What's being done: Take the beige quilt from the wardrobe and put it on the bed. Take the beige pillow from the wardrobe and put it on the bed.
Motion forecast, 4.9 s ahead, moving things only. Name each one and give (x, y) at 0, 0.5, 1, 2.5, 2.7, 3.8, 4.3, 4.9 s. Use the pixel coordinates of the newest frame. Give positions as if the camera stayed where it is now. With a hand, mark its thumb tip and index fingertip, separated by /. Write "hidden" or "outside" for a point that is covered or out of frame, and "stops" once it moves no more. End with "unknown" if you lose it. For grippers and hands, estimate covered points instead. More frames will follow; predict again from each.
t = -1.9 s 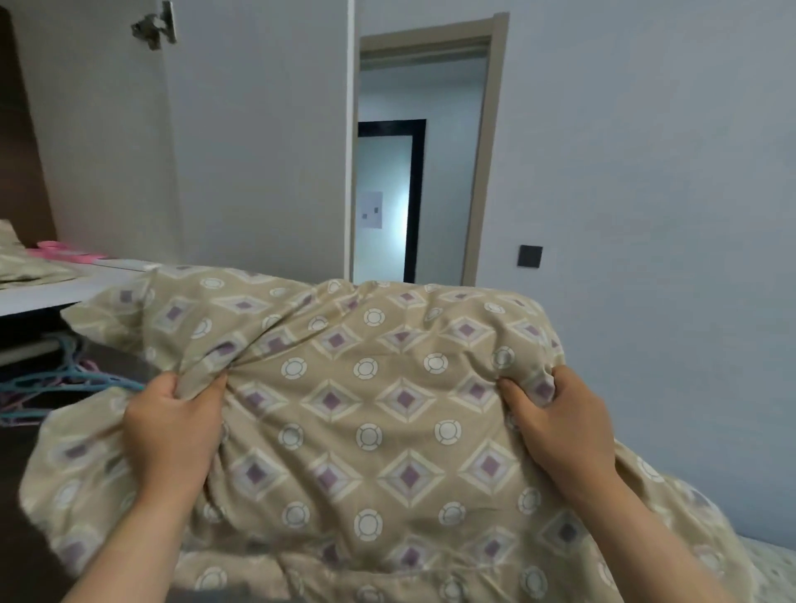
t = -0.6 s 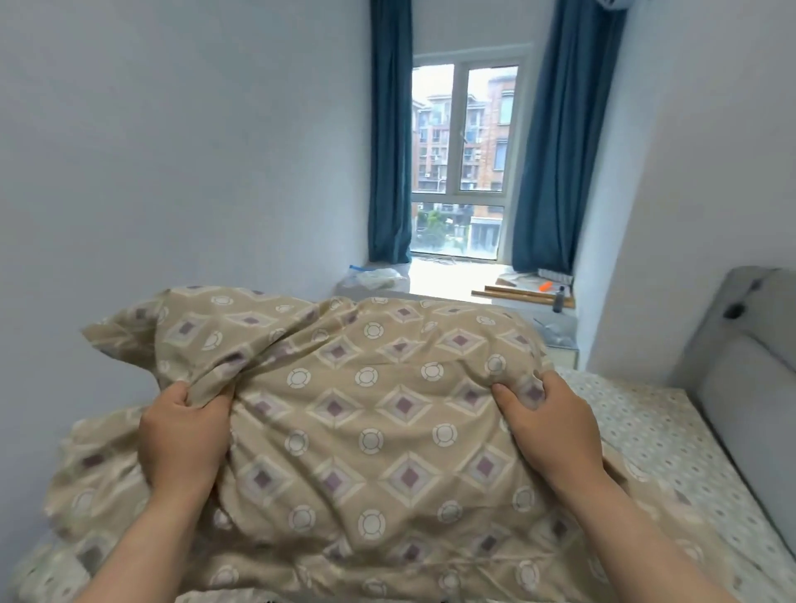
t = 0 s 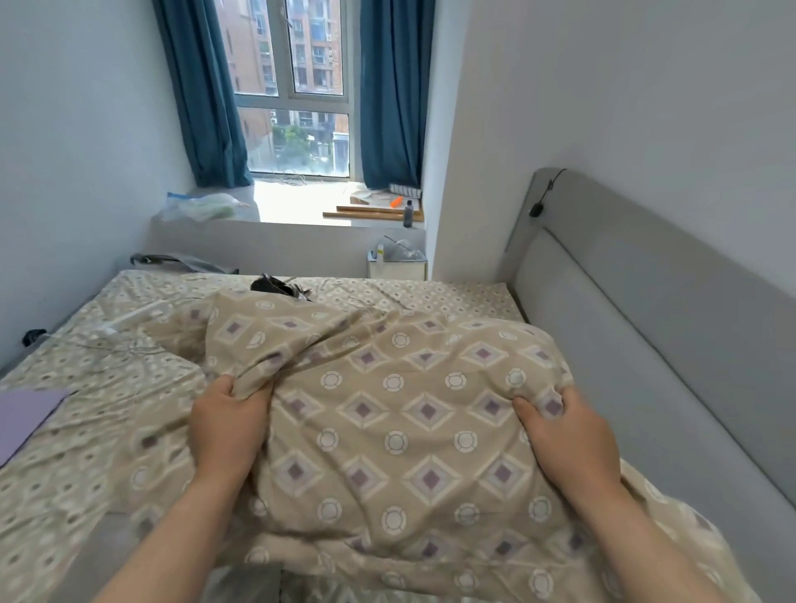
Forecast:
beige diamond-patterned pillow: (396, 441) (478, 498) (444, 535) (450, 469) (450, 469) hidden hidden hidden
left hand: (267, 371)/(255, 401) (389, 458)/(385, 471) (376, 501)/(370, 511) (367, 314)/(369, 306) (322, 298)/(326, 282) unknown
right hand: (516, 393)/(545, 391) (555, 481)/(576, 489) (507, 524)/(522, 533) (481, 334)/(484, 319) (463, 305)/(465, 286) unknown

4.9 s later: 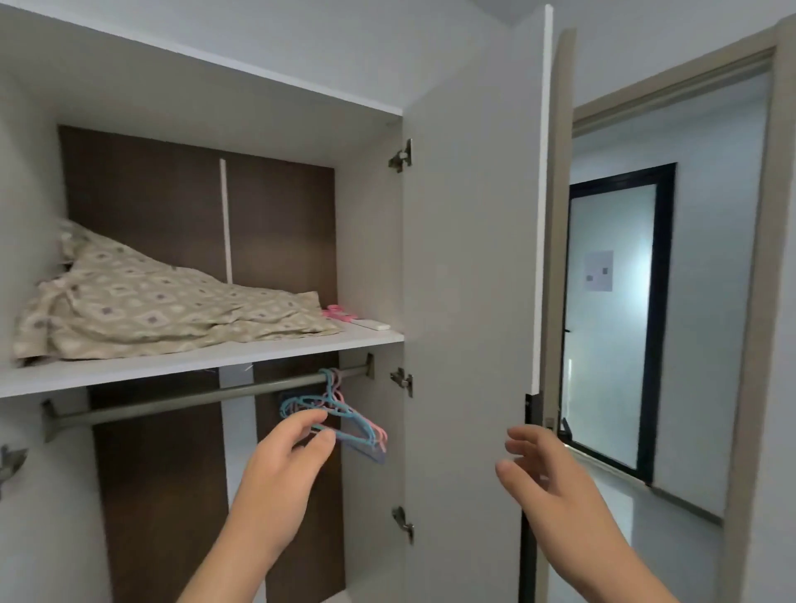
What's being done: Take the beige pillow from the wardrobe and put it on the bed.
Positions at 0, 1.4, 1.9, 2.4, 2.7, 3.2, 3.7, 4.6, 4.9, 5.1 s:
beige diamond-patterned pillow: (168, 311) (168, 311) (196, 318) (198, 320) (194, 311) (219, 286) (274, 351) (318, 547) outside outside
left hand: (331, 429)/(338, 412) (162, 278)/(137, 269) (163, 287)/(117, 307) (150, 296)/(124, 305) (143, 277)/(123, 289) (160, 240)/(138, 252) (187, 317)/(162, 327) (204, 517)/(169, 515) (274, 574)/(256, 572) (389, 573)/(371, 575)
right hand: (498, 462)/(500, 432) (263, 290)/(277, 285) (244, 293)/(271, 311) (247, 304)/(266, 313) (249, 290)/(265, 300) (283, 264)/(300, 272) (344, 319)/(359, 326) (413, 499)/(438, 512) (501, 595)/outside outside

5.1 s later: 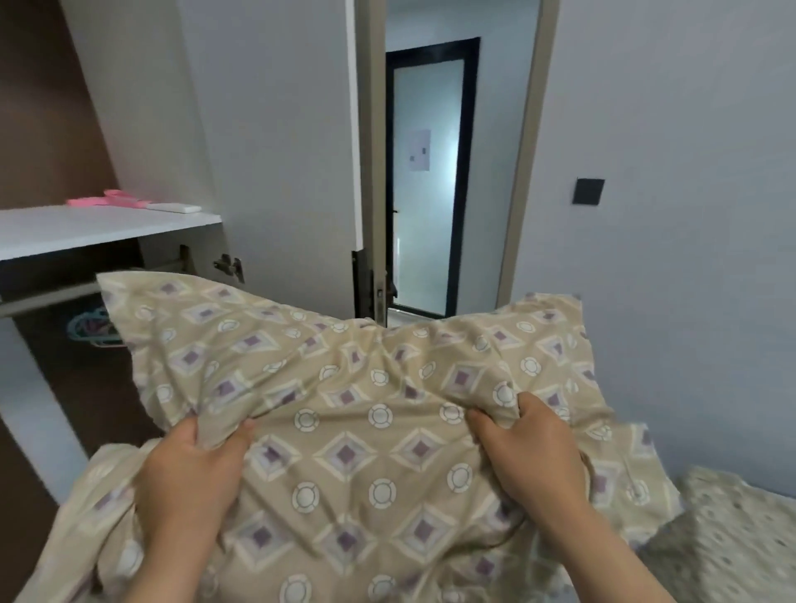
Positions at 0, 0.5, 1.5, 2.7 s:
beige diamond-patterned pillow: (361, 460) outside hidden hidden
left hand: (249, 414)/(231, 421) (655, 418)/(632, 425) unknown
right hand: (472, 404)/(492, 414) outside unknown

